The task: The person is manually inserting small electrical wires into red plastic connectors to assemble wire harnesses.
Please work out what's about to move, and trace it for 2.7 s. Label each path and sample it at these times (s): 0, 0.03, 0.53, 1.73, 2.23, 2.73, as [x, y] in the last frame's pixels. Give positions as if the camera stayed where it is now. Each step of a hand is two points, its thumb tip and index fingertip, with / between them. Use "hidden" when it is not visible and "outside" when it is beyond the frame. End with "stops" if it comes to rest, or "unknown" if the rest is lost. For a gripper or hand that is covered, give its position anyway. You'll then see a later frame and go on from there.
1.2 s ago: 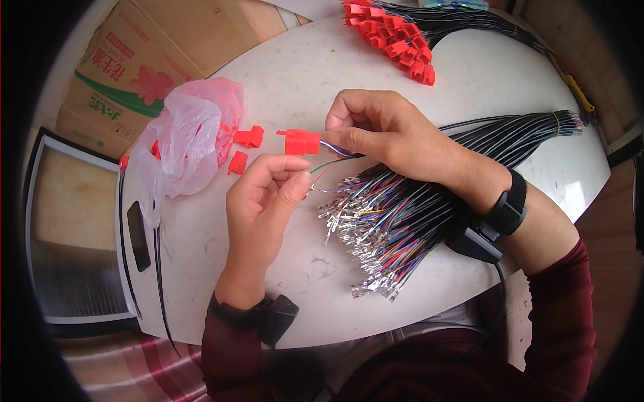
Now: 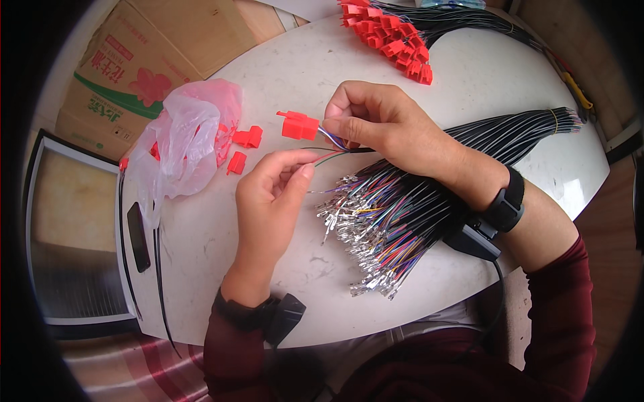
black cable with red plastic connector: [300, 127] [299, 127] [296, 133] [303, 152] [303, 144] [297, 135]
left hand: [309, 168]/[310, 154] [309, 168]/[311, 154] [305, 164]/[310, 153] [303, 161]/[315, 150] [295, 159]/[307, 148] [296, 160]/[298, 141]
right hand: [328, 125]/[332, 130] [328, 125]/[332, 130] [330, 126]/[328, 128] [327, 164]/[329, 151] [329, 158]/[330, 148] [332, 152]/[327, 144]

